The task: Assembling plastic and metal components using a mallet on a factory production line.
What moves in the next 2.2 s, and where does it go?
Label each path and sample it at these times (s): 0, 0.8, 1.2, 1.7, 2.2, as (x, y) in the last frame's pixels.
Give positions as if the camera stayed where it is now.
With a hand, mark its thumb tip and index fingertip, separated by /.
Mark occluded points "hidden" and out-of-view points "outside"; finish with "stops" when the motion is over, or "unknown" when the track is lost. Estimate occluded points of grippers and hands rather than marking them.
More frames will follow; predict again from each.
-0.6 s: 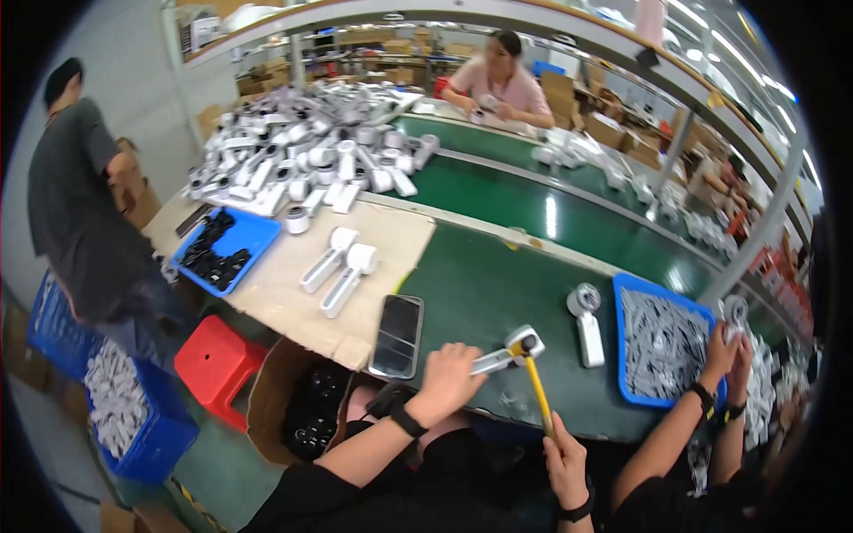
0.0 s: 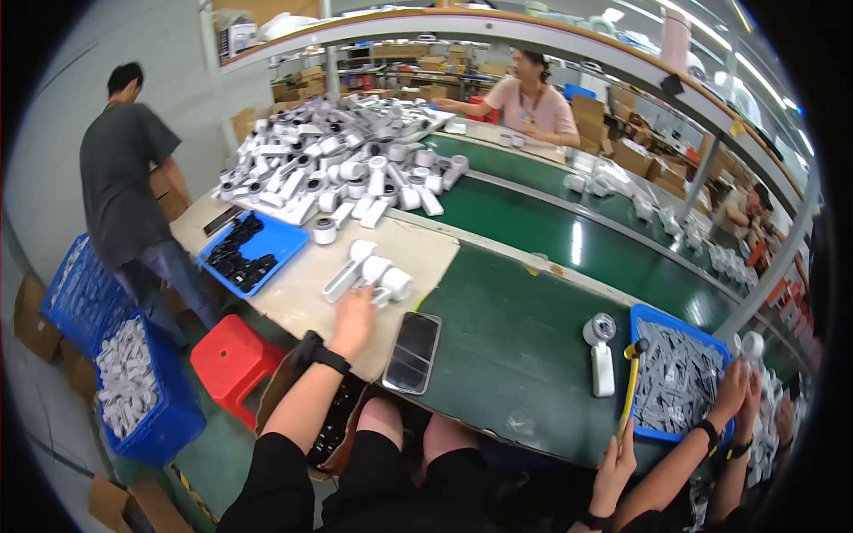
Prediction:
yellow-handled mallet: (630, 388) (597, 407) (549, 403) (561, 397) (536, 402)
white handheld fan body: (386, 290) (362, 290) stops
white handheld fan body: (601, 353) (577, 342) (536, 369) (534, 370) (525, 371)
left hand: (369, 308)/(371, 291) (555, 374)/(558, 350) (510, 384)/(505, 370) (510, 383)/(504, 371) (499, 389)/(493, 375)
right hand: (611, 442)/(629, 420) (587, 460)/(601, 437) (555, 461)/(566, 431) (558, 461)/(569, 430) (548, 458)/(554, 427)

